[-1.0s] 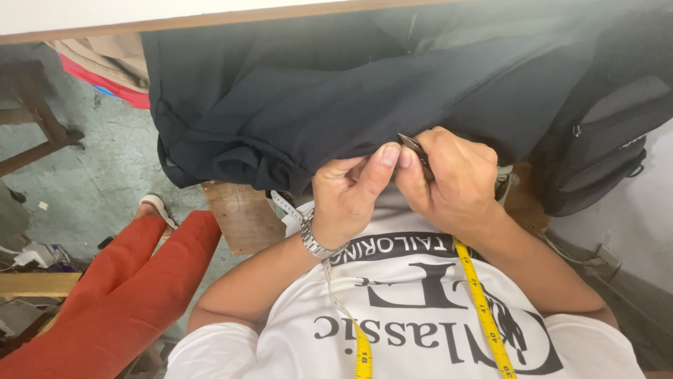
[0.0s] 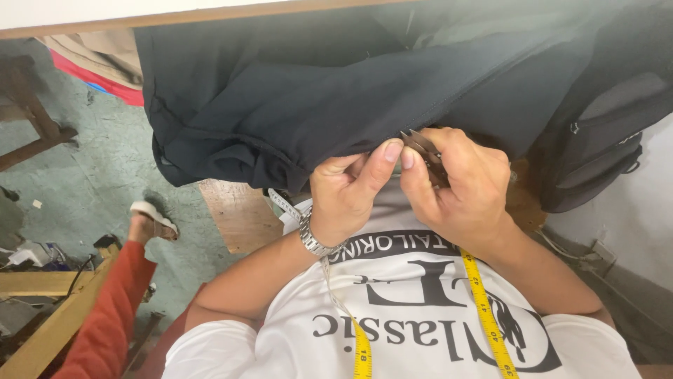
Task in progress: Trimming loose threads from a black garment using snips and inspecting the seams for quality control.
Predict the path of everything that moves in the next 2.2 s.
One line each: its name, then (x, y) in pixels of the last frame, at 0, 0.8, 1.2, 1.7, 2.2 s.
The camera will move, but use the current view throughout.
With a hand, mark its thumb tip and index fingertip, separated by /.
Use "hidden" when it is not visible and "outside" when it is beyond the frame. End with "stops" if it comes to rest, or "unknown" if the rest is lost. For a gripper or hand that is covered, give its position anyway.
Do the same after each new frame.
dark metal thread snips: (426, 153) (427, 151) (425, 151) (427, 152) (484, 112)
black garment: (350, 106) (351, 106) (349, 106) (348, 106) (372, 101)
left hand: (385, 155)/(387, 150) (386, 154)/(388, 149) (388, 152)/(390, 146) (392, 151)/(395, 143) (413, 245)/(425, 232)
right hand: (412, 145)/(415, 147) (416, 144)/(418, 146) (412, 145)/(414, 148) (412, 145)/(417, 149) (453, 103)/(450, 112)

